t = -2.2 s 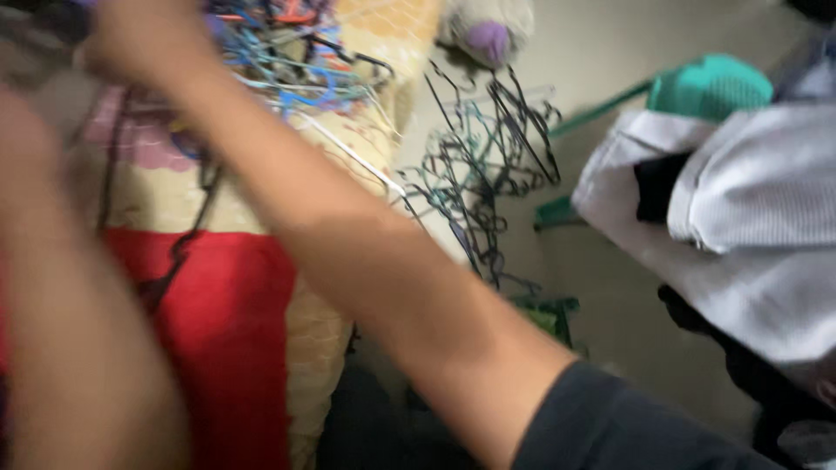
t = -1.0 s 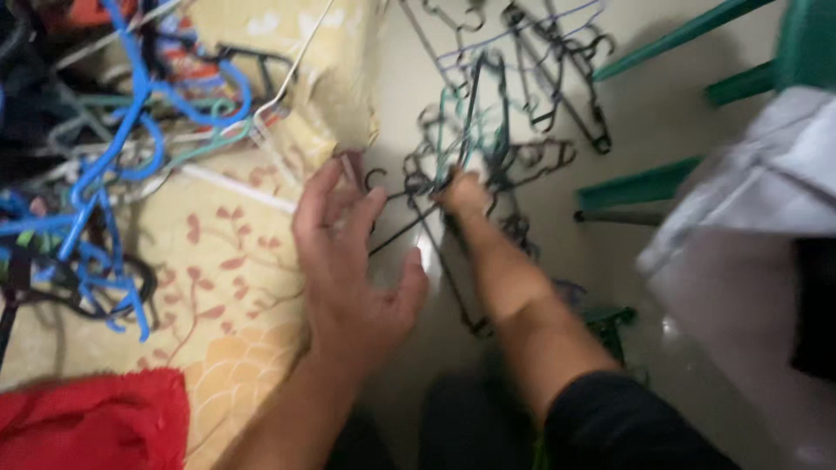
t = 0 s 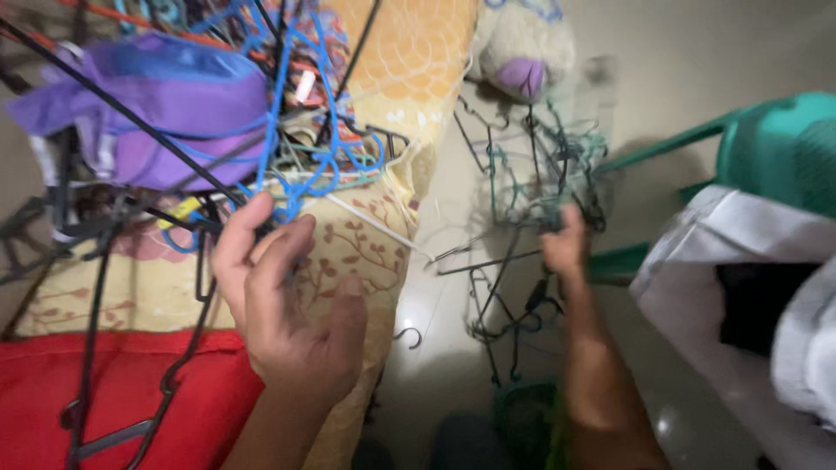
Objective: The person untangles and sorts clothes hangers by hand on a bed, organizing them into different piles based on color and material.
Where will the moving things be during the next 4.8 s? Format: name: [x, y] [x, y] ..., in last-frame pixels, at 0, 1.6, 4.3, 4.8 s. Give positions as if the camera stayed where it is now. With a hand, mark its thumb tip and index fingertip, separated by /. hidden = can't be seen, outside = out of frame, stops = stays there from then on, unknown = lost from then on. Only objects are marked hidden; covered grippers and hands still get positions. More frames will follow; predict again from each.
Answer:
bunch of dark and teal hangers: [542, 202] hidden hidden outside
left hand: [345, 273]/[293, 224] [228, 378]/[125, 322] outside [95, 157]/outside
right hand: [540, 228]/[547, 209] [483, 232]/[487, 234] [91, 139]/[136, 119] outside

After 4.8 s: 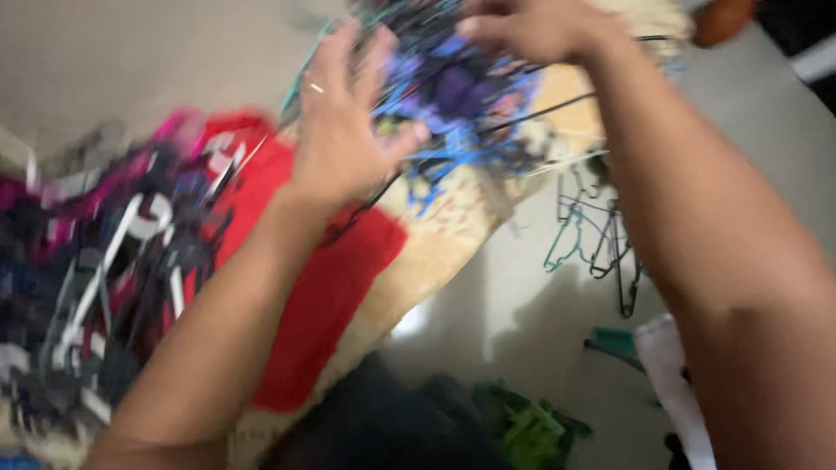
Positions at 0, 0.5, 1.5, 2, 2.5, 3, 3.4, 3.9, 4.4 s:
bunch of dark and teal hangers: [438, 33] [507, 3] [507, 3] [507, 3] [507, 3] [507, 3] [507, 3] hidden hidden
left hand: [415, 139]/[376, 40] [344, 133]/[295, 63] [423, 98]/[408, 44] [423, 272]/[418, 221] [336, 354]/[305, 331] [295, 388]/[258, 361] [133, 430]/[100, 399] outside outside
right hand: [462, 33]/[462, 27] outside [522, 150]/[526, 137] [500, 225]/[498, 221] [497, 262]/[491, 247] [385, 226]/[374, 188] [346, 174]/[340, 132] [387, 135]/[391, 120] [372, 152]/[388, 118]

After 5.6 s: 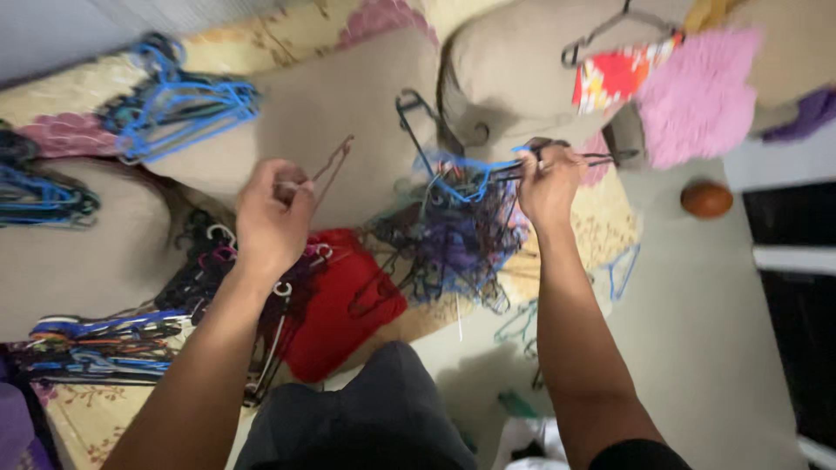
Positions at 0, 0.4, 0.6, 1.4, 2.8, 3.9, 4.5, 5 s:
thin pinkish-brown hanger: [320, 176] [373, 221] hidden hidden [199, 250] [328, 189] [361, 134] [268, 170]
blue plastic hanger: [470, 172] [410, 248] [352, 302] [118, 396] [260, 245] [387, 151] [362, 158] [263, 182]
slim black hanger: [575, 157] [498, 178] [416, 218] [163, 304] hidden hidden hidden hidden
dark brown hanger: hidden hidden hidden hidden hidden [374, 221] [355, 258] [403, 251]
left hand: [310, 181]/[295, 170] [384, 214]/[385, 193] [335, 250]/[339, 229] [116, 348]/[134, 337] [202, 216]/[189, 198] [320, 151]/[303, 109] [343, 140]/[355, 128] [278, 157]/[282, 151]
right hand: [527, 150]/[538, 165] [428, 218]/[426, 221] [351, 260]/[344, 250] [93, 290]/[111, 284] [394, 293]/[381, 256] [378, 192]/[369, 202] [363, 197]/[358, 213] [404, 227]/[406, 235]

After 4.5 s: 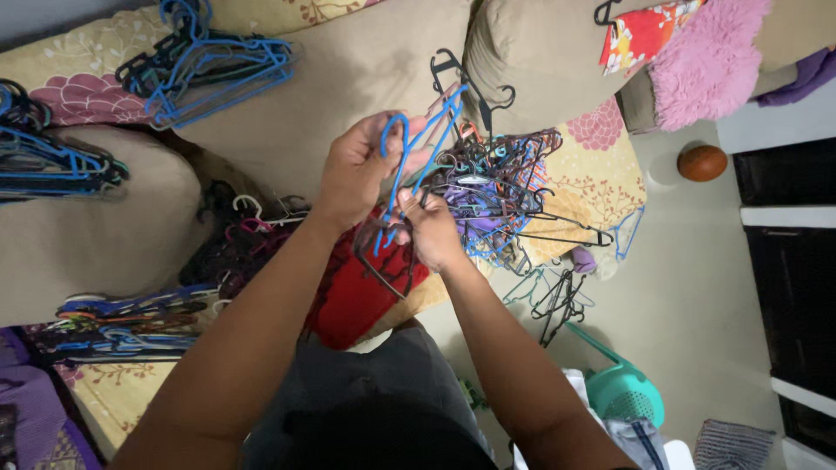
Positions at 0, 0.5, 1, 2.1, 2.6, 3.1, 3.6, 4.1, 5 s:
thin pinkish-brown hanger: [418, 131] [309, 166] [294, 199] hidden hidden hidden hidden hidden hidden
blue plastic hanger: [418, 157] [304, 178] [305, 202] [439, 10] hidden hidden hidden hidden hidden
dark brown hanger: [398, 255] [432, 238] [524, 169] hidden hidden hidden hidden hidden hidden
stack of black and white hangers: [271, 312] [271, 312] [271, 312] [246, 316] [261, 299] [258, 294] [273, 244] [291, 256] [305, 247]
left hand: [399, 138]/[409, 124] [320, 152]/[321, 145] [282, 173]/[292, 174] [182, 330]/[183, 336] [219, 353]/[205, 350] [208, 322]/[183, 320] [234, 263]/[216, 241] [251, 283]/[217, 244] [327, 225]/[290, 205]
right hand: [406, 191]/[399, 207] [434, 214]/[434, 221] [509, 164]/[501, 156] outside/[393, 19] [301, 320]/[308, 321] [271, 307]/[273, 314] [275, 248]/[273, 257] [302, 277]/[319, 288] [523, 177]/[524, 178]

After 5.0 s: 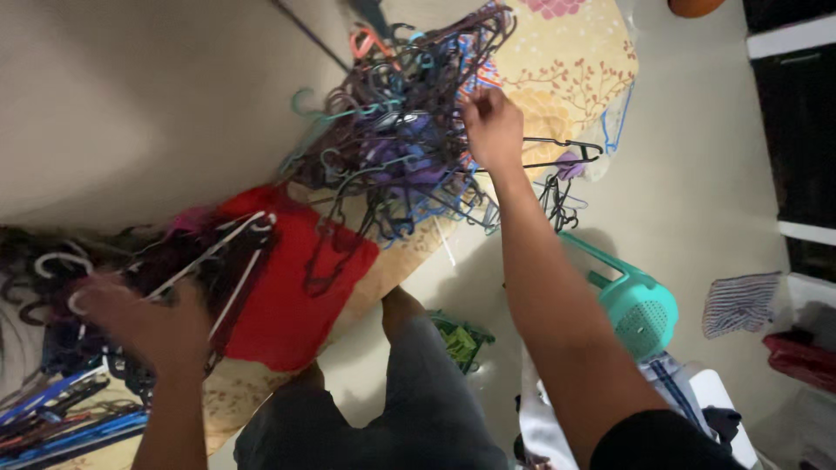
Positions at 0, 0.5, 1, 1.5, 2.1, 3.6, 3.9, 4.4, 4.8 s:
large black hanger: [346, 33] [331, 29] [311, 25] [198, 40] [342, 107] [435, 164] hidden hidden hidden
black plastic hanger: hidden hidden [471, 75] outside [515, 130] [490, 273] hidden hidden hidden
black plastic hanger: hidden hidden hidden [405, 2] hidden outside [675, 462] [452, 387] [465, 218]
right hand: [466, 106]/[469, 104] [419, 110]/[446, 91] [463, 91]/[456, 85] [562, 58]/outside [586, 96]/[605, 49] [829, 441]/outside unknown

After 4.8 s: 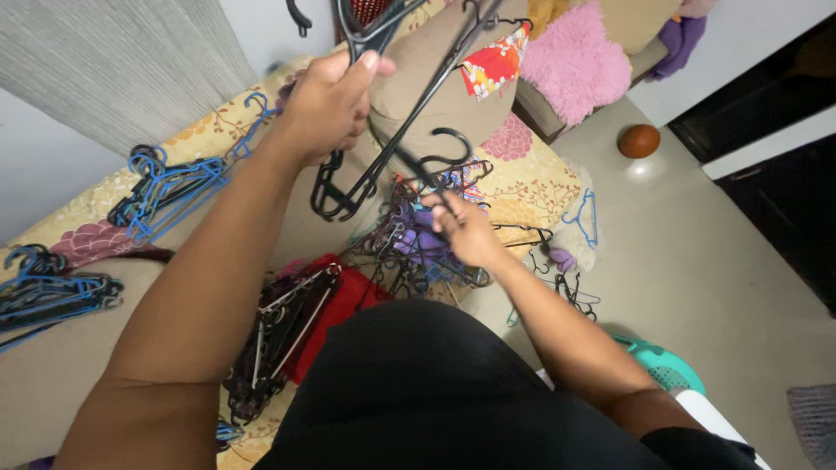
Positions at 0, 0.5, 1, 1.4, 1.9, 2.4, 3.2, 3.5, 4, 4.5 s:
large black hanger: [385, 91] [381, 128] [393, 164] [385, 196] [405, 180] [371, 158] [402, 171] [380, 191] [347, 207] [344, 196]
black plastic hanger: [396, 104] [390, 133] [398, 169] [390, 196] [409, 181] [376, 159] [406, 171] [383, 191] [350, 207] [347, 196]
black plastic hanger: [431, 183] [418, 213] [407, 197] [401, 187] [418, 174] [384, 155] [412, 171] [385, 193] [353, 205] [352, 196]
glossy black hanger: [512, 239] [512, 239] [512, 239] [512, 239] [516, 215] [531, 136] [422, 172] [389, 192] [359, 199] [359, 190]
left hand: [372, 59]/[391, 72] [402, 114]/[387, 127] [417, 147]/[404, 150] [396, 193]/[391, 189] [415, 178]/[410, 179] [374, 155]/[369, 158] [416, 178]/[413, 176] [388, 187]/[390, 185] [361, 221]/[361, 218] [357, 210]/[356, 212]
right hand: [436, 212]/[427, 207] [508, 192]/[482, 180] unknown

